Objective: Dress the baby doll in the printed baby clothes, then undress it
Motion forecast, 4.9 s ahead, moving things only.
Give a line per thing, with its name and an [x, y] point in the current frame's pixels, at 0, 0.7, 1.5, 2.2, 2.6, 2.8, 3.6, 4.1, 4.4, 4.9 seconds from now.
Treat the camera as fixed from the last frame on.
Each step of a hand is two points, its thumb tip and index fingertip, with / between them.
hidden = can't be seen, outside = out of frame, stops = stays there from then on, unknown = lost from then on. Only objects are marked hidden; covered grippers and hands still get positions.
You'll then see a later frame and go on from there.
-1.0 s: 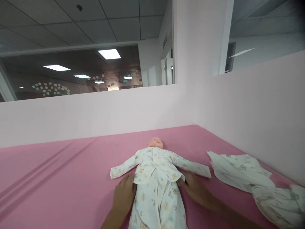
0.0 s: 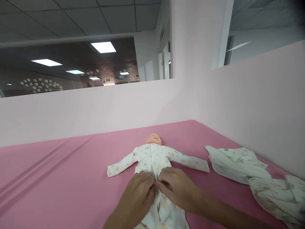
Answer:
white printed baby shirt: [154, 160] [156, 166] [155, 168] [155, 171] [156, 171] [156, 172] [154, 168] [153, 172] [150, 168] [153, 167]
left hand: [150, 184]/[152, 195] [149, 150]/[151, 149] [148, 146]/[150, 148] [147, 156]/[150, 153] [150, 156]/[153, 153] [151, 155]/[154, 154] [147, 150]/[146, 152] [145, 156]/[143, 158] [142, 161]/[139, 161] [149, 165]/[152, 163]
right hand: [160, 178]/[166, 187] [156, 145]/[155, 146] [157, 141]/[154, 144] [154, 152]/[153, 151] unknown

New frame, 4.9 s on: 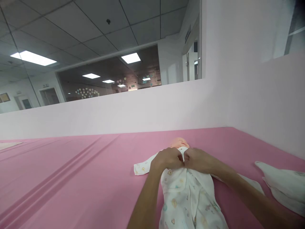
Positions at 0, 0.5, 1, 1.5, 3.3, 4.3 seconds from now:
white printed baby shirt: [184, 172] [183, 169] [183, 168] [183, 169] [207, 172] [160, 178]
baby doll: [186, 184] [186, 184] [186, 184] [186, 184] [186, 184] [181, 177]
left hand: [180, 168]/[182, 168] [180, 166]/[178, 164] [181, 164]/[177, 162] [180, 166]/[178, 163] [151, 153]/[148, 151] [140, 166]/[140, 167]
right hand: [189, 165]/[193, 161] [186, 160]/[192, 156] [186, 158]/[191, 154] [189, 164]/[193, 161] [242, 172]/[252, 176] [169, 161]/[164, 152]

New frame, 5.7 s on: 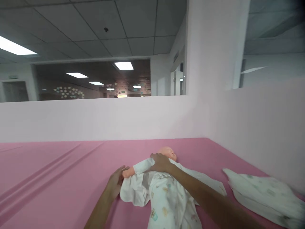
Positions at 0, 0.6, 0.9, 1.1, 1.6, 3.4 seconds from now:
white printed baby shirt: [142, 186] [195, 182] [199, 184] [200, 181] [200, 184] [199, 186]
baby doll: [167, 190] [173, 183] [173, 184] [171, 183] [171, 189] [172, 189]
left hand: [127, 167]/[129, 167] [175, 159]/[176, 159] [189, 169]/[192, 168] [189, 171]/[189, 164] [189, 173]/[191, 167] [204, 169]/[201, 163]
right hand: [150, 170]/[150, 160] [219, 178]/[220, 179] [222, 181]/[216, 176] [231, 174]/[224, 170] [218, 168]/[220, 166] [214, 172]/[213, 171]

